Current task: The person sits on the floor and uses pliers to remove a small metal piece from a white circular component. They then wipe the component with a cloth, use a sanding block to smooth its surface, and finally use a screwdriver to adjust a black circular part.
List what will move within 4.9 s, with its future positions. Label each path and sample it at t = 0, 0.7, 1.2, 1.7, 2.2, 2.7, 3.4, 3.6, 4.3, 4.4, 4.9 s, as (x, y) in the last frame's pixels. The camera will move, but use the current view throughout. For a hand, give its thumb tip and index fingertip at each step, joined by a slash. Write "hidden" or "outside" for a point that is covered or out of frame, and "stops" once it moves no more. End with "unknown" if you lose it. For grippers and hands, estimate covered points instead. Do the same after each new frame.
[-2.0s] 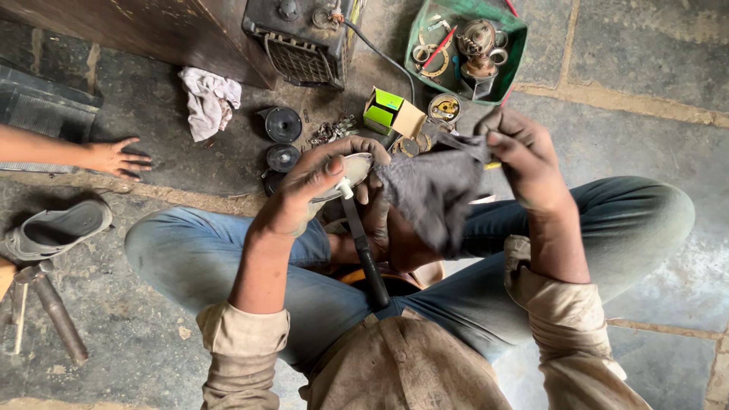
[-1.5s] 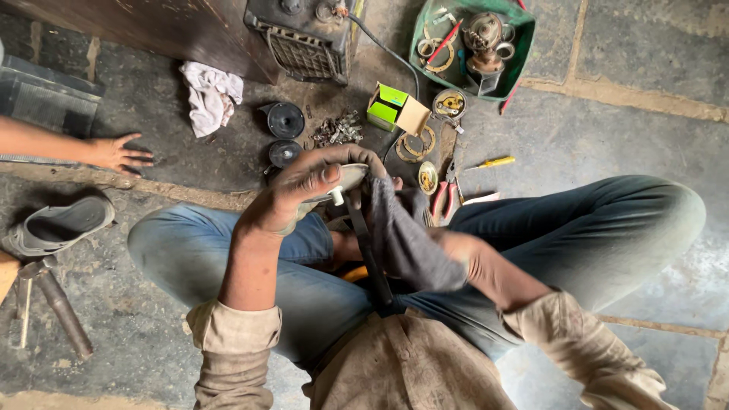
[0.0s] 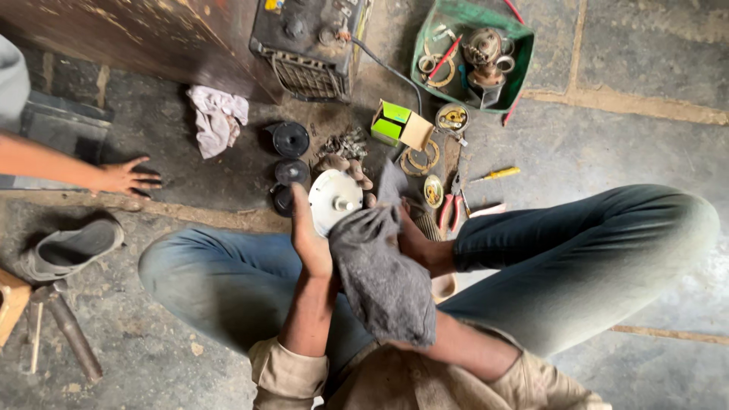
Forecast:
white metal disc with center stud: (337, 203) (340, 203) (342, 201) (357, 203) (375, 173) (376, 182) (349, 175) (358, 179) (339, 173) (333, 172) (325, 155)
dark gray cloth: (382, 268) (396, 226) (391, 213) (409, 193) (428, 186) (432, 185) (392, 201) (389, 196) (433, 142) (453, 110) (359, 135)
left hand: (291, 186)/(342, 167) (297, 190)/(341, 162) (305, 190)/(350, 152) (339, 175)/(381, 161) (347, 140)/(394, 134) (360, 165)/(375, 154) (310, 155)/(368, 155) (324, 158)/(367, 157) (332, 162)/(339, 137) (324, 153)/(333, 136) (293, 136)/(334, 128)
right hand: (362, 282)/(353, 258) (367, 254)/(358, 233) (363, 226)/(370, 190) (383, 225)/(373, 198) (394, 231)/(394, 191) (409, 215)/(407, 191) (378, 249)/(372, 222) (370, 243)/(365, 225) (444, 183)/(440, 159) (461, 153)/(460, 130) (373, 199)/(364, 178)

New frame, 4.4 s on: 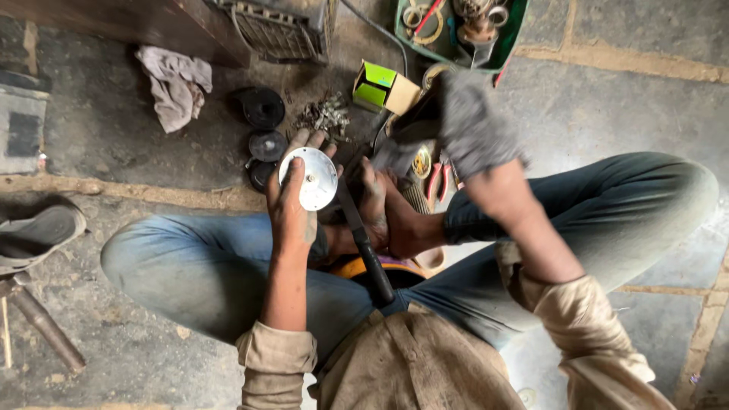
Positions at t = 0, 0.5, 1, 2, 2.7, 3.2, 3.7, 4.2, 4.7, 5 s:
white metal disc with center stud: (309, 179) (298, 157) (294, 171) (307, 176) (291, 180) (277, 178) (288, 152) (269, 164) (248, 169) (269, 182)
dark gray cloth: (467, 128) (365, 173) (348, 194) (343, 198) (351, 181) (403, 163) (460, 103) (449, 133) stops
brown folded sanding piece: hidden hidden hidden hidden hidden hidden hidden hidden (302, 125) (312, 164)
left hand: (296, 159)/(307, 133) (256, 136)/(307, 123) (262, 149)/(313, 151) (281, 170)/(298, 156) (257, 172)/(278, 157) (240, 169)/(274, 135) (267, 141)/(278, 130) (228, 151)/(265, 123) (233, 162)/(256, 132) (256, 173)/(279, 146)
right hand: (462, 153)/(460, 124) (359, 203)/(347, 179) (329, 204)/(308, 170) (337, 217)/(324, 192) (342, 228)/(327, 199) (417, 156)/(412, 127) (436, 123)/(438, 127) (328, 154)/(322, 144) (315, 128)/(305, 111) (314, 172)/(322, 143)

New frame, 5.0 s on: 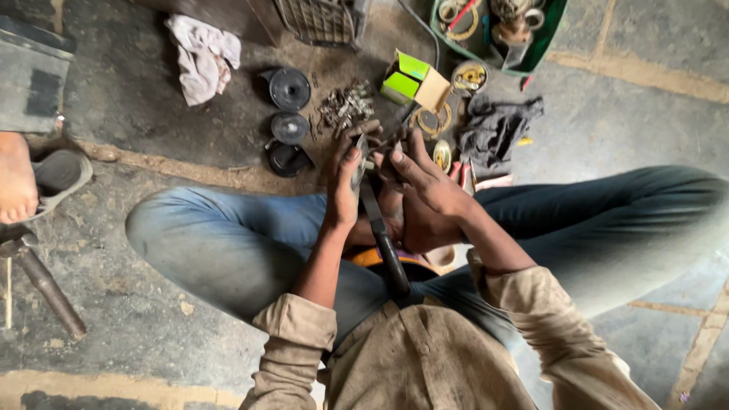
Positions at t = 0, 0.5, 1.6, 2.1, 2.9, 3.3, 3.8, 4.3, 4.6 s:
white metal disc with center stud: (360, 162) (373, 169) (399, 176) (399, 190) (407, 186) (392, 188) (379, 181) (379, 167) (370, 164)
brown folded sanding piece: (393, 148) (405, 144) (416, 171) (410, 184) (422, 184) (409, 184) (404, 182) (398, 177) (392, 169)
left hand: (353, 150)/(372, 126) (368, 155)/(382, 135) (408, 175)/(416, 151) (399, 186)/(419, 172) (416, 188)/(432, 172) (401, 188)/(413, 167) (389, 181)/(404, 163) (385, 166)/(403, 148) (376, 164)/(390, 143)
right hand: (401, 155)/(401, 128) (402, 160)/(398, 156) (401, 199)/(393, 185) (412, 209)/(404, 194) (418, 213)/(413, 189) (407, 213)/(396, 190) (402, 210)/(393, 184) (394, 193)/(391, 208) (407, 182)/(390, 174)

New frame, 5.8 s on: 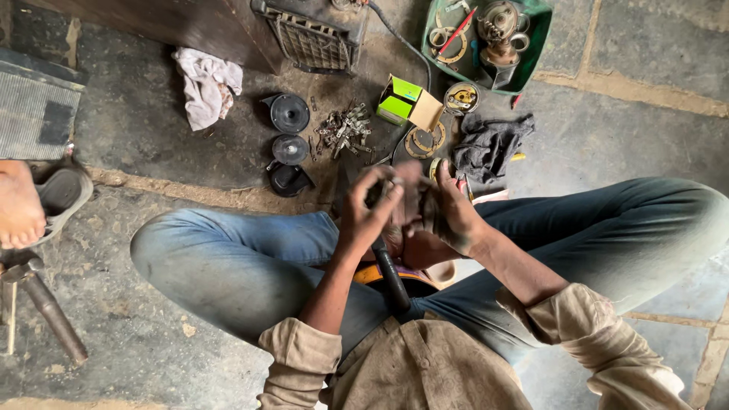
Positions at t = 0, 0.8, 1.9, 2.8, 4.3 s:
white metal disc with center stud: (379, 191) (345, 199) (334, 208) (333, 193) (348, 206)
brown folded sanding piece: (412, 188) hidden (363, 190) (363, 187) (375, 201)
left hand: (397, 190)/(395, 180) (339, 171)/(346, 163) (323, 189)/(342, 172) (337, 192)/(350, 167) (331, 190)/(368, 178)
right hand: (437, 172)/(405, 189) outside (359, 202)/(353, 193) (354, 202)/(349, 196) (362, 216)/(373, 212)

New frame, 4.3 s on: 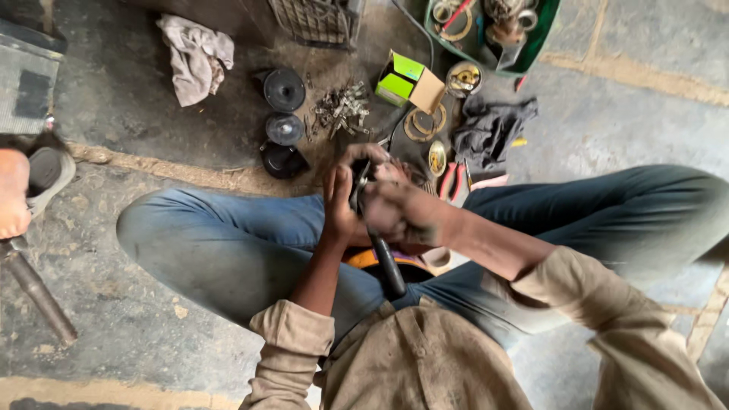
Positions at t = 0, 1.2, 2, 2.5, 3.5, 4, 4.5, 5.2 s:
white metal disc with center stud: (361, 186) (365, 175) (367, 166) (364, 172) (377, 169) (364, 174) (360, 187) (356, 190)
brown folded sanding piece: (385, 182) (389, 176) (394, 171) (410, 158) (409, 157) (396, 159) (381, 181) (376, 182)
left hand: (344, 169)/(381, 158) (343, 153)/(383, 148) (371, 161)/(378, 143) (364, 161)/(374, 143) (386, 164)/(395, 146) (339, 146)/(374, 136) (343, 162)/(381, 155) (340, 164)/(367, 159)
right hand: (372, 197)/(383, 194) (381, 190)/(383, 186) (396, 183)/(398, 149) (417, 159)/(405, 168) (406, 164)/(402, 168) (411, 162)/(409, 151) (389, 213)/(377, 200) (393, 215)/(372, 201)

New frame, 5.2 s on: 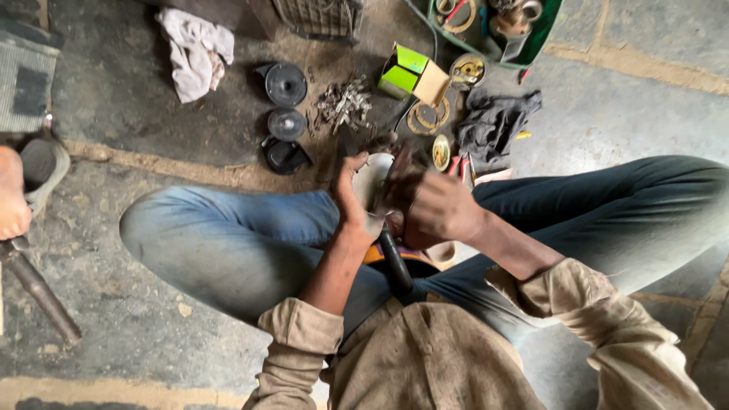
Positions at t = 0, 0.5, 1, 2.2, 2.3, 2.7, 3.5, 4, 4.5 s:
white metal disc with center stud: (375, 183) (382, 187) (377, 182) (356, 160) (350, 158) (304, 151) (336, 136) (340, 150) (393, 149)
dark gray cloth: (496, 125) (496, 125) (496, 125) (486, 54) (495, 51) (499, 87) stops
brown folded sanding piece: (399, 174) (408, 169) (411, 165) (394, 113) stops
flat green and black phone-like object: hidden hidden hidden hidden (542, 43) (526, 38) (503, 202) (519, 179) (553, 127)
left hand: (359, 157)/(386, 151) (364, 158)/(391, 151) (357, 157)/(381, 143) (332, 133)/(357, 124) (324, 131)/(352, 120) (270, 128)/(298, 111) (309, 110)/(338, 101) (312, 123)/(343, 114) (355, 124)/(394, 100)
right hand: (416, 208)/(395, 195) (420, 212)/(402, 198) (425, 192)/(423, 179) (517, 44)/(523, 42) (528, 37)/(531, 33) (531, 37)/(542, 33) (514, 202)/(524, 188) (523, 158)/(528, 142) outside

